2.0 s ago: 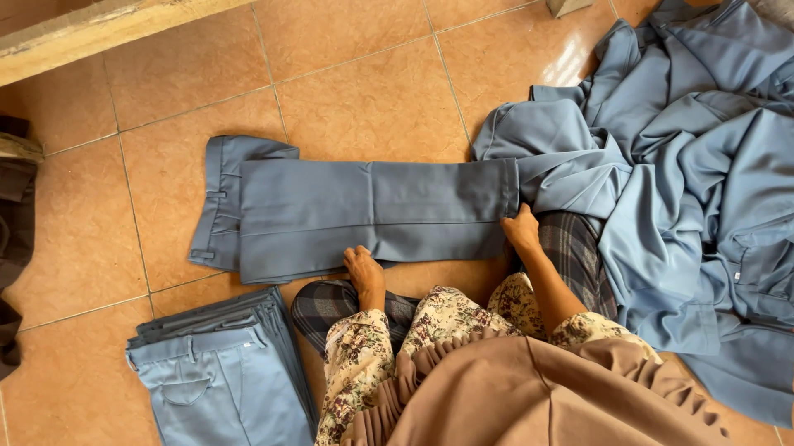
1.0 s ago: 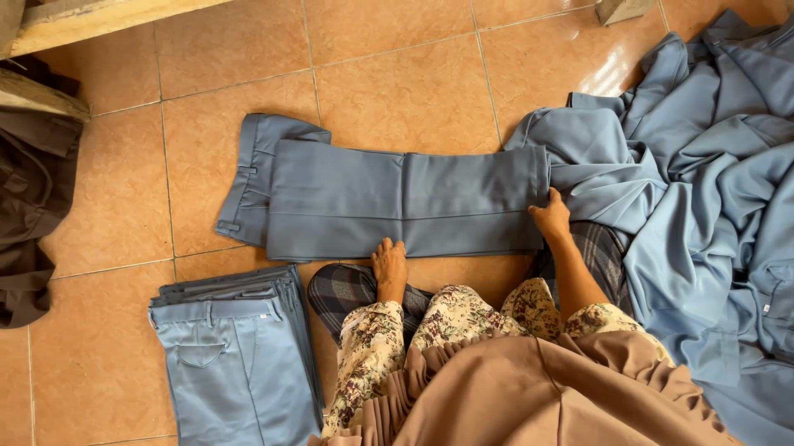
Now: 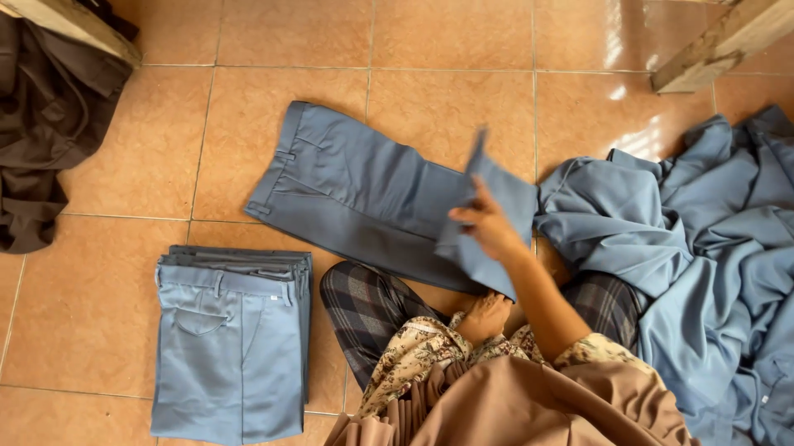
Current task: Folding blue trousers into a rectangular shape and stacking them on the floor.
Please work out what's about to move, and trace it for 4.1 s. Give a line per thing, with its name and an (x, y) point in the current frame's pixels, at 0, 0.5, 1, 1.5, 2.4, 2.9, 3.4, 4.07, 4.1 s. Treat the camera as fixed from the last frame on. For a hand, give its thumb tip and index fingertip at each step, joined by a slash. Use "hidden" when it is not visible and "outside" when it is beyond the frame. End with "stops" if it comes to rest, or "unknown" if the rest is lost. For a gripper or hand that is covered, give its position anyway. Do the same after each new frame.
blue trousers: (403, 211) (398, 206) (419, 205) (466, 205) (451, 208) (453, 207) (380, 210) (443, 208) (443, 208)
left hand: (495, 310)/(499, 291) (422, 250)/(416, 232) (416, 239)/(411, 219) (487, 287)/(490, 258) (380, 230)/(365, 218) (410, 237)/(396, 234) (379, 201)/(384, 196) (418, 250)/(411, 249) (418, 250)/(410, 248)
right hand: (457, 215)/(471, 178) (520, 249)/(535, 240) (528, 228)/(535, 212) (520, 173)/(533, 157) (438, 271)/(450, 239) (458, 279)/(466, 236) (422, 272)/(418, 264) (463, 253)/(465, 254) (464, 252)/(465, 253)

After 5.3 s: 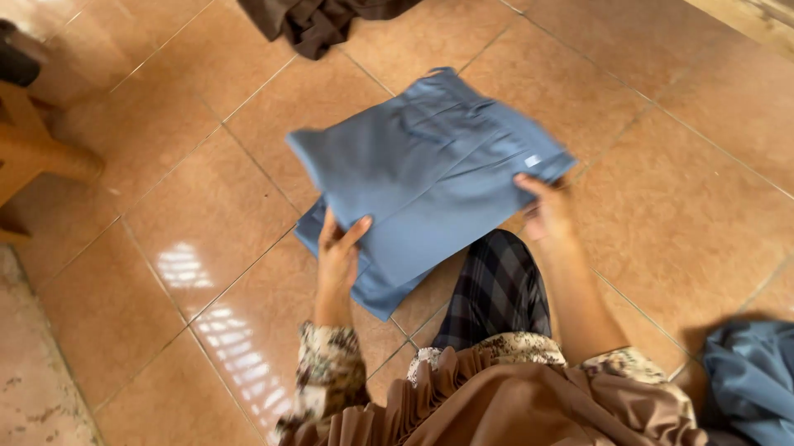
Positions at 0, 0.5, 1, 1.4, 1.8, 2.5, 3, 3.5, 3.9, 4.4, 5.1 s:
blue trousers: (424, 176) (379, 234) (387, 219) (387, 219) (387, 219) (387, 219) hidden hidden hidden hidden hidden
left hand: (377, 221)/(346, 191) (348, 287)/(316, 282) (355, 246)/(332, 225) (448, 223)/(439, 198) (538, 229)/(538, 203) (724, 356)/(745, 334) outside outside outside outside outside
right hand: (512, 178)/(540, 162) (438, 236)/(461, 216) (460, 208)/(470, 181) (469, 226)/(480, 192) (557, 237)/(583, 208) (745, 359)/(790, 356) outside outside outside outside outside

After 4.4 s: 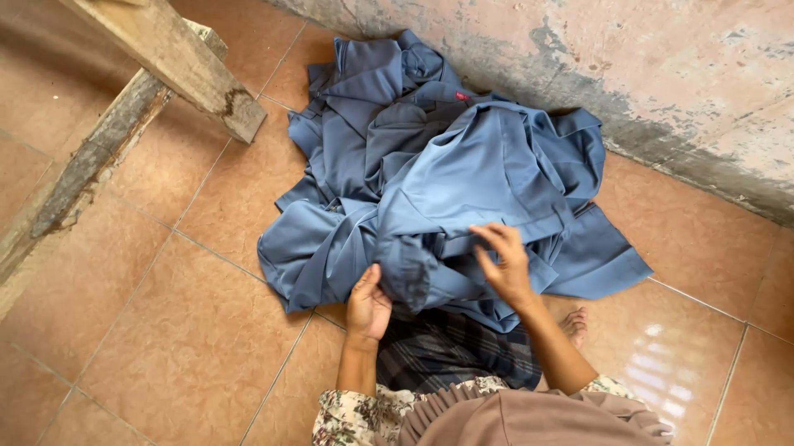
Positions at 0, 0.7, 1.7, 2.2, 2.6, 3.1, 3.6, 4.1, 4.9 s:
blue trousers: (478, 192) (444, 202) (407, 237) (410, 239) (370, 273) (390, 256) (368, 272) (358, 267) (306, 274)
left hand: (376, 267)/(385, 262) (381, 323)/(394, 300) (330, 386)/(313, 360) (300, 351)/(301, 348) (218, 389)/(226, 385) (277, 376)/(311, 372) (240, 366)/(263, 361) (165, 348)/(183, 335) (166, 432)/(194, 407)
right hand: (471, 250)/(466, 230) (502, 250)/(483, 227) (303, 251)/(293, 230) (315, 229)/(317, 229) (258, 371)/(260, 370) (312, 380)/(316, 382) (299, 372)/(297, 374) (359, 319)/(368, 302) (313, 310)/(311, 307)

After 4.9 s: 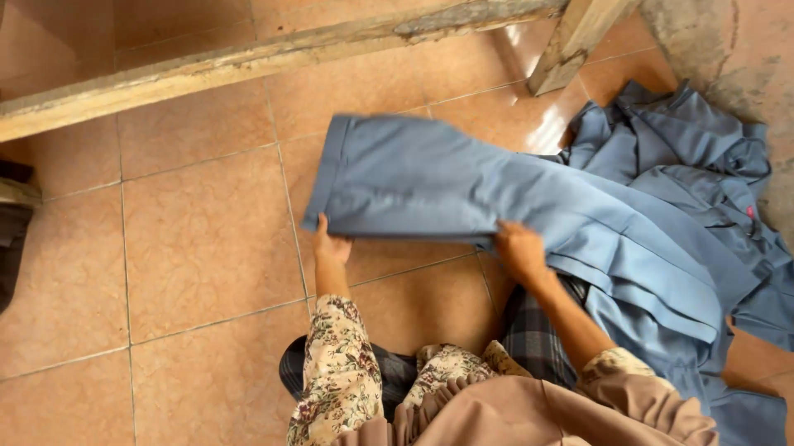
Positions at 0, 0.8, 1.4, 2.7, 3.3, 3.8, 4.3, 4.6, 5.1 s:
blue trousers: (515, 204) (423, 248) (404, 241) (340, 250) (350, 254) (348, 257) (392, 247) (409, 250) (344, 259)
left hand: (319, 210)/(336, 212) (208, 328)/(184, 354) (311, 263)/(324, 272) (353, 287)/(354, 282) (355, 300)/(356, 298) (354, 297)/(357, 287) (415, 313)/(409, 278) (467, 322)/(470, 287) (484, 335)/(479, 329)
right hand: (501, 232)/(500, 230) (379, 296)/(386, 297) (389, 278)/(390, 278) (474, 247)/(484, 234) (492, 270)/(495, 256) (480, 258)/(497, 251) (527, 209)/(533, 194) (545, 202)/(549, 167) (395, 251)/(399, 224)

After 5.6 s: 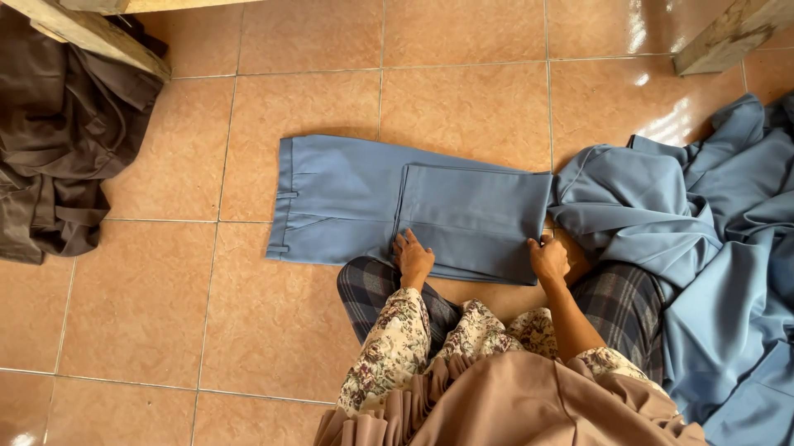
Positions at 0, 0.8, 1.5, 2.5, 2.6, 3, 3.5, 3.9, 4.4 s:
blue trousers: (412, 213) (487, 203) (465, 209) (427, 217) (409, 218) (442, 212) (444, 212) (453, 234) (338, 218)
left hand: (428, 250)/(406, 230) (514, 288)/(500, 249) (428, 250)/(426, 243) (397, 232)/(393, 231) (391, 221)/(379, 212) (447, 210)/(445, 208) (433, 259)/(427, 259) (437, 257)/(414, 248) (276, 257)/(269, 249)
right hand: (530, 238)/(540, 237) (564, 176)/(571, 169) (470, 277)/(482, 241) (483, 282)/(467, 242) (467, 284)/(454, 258) (469, 268)/(472, 264) (469, 270)/(472, 268) (517, 217)/(517, 220) (383, 153)/(384, 142)

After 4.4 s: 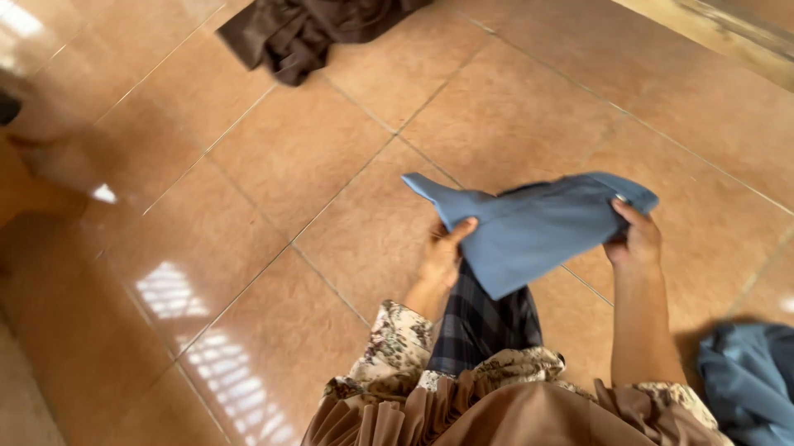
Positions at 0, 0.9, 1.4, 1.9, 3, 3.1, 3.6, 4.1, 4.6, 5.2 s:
blue trousers: (533, 229) (362, 236) (382, 235) stops
left hand: (472, 226)/(465, 215) (355, 286)/(329, 274) (430, 253)/(413, 226) (547, 269)/(545, 237) outside outside outside (644, 332)/(639, 314) outside/(700, 416) (718, 302)/(707, 296)
right hand: (618, 203)/(620, 193) (437, 233)/(444, 214) (456, 253)/(460, 225) (576, 286)/(600, 263) outside outside outside outside outside outside

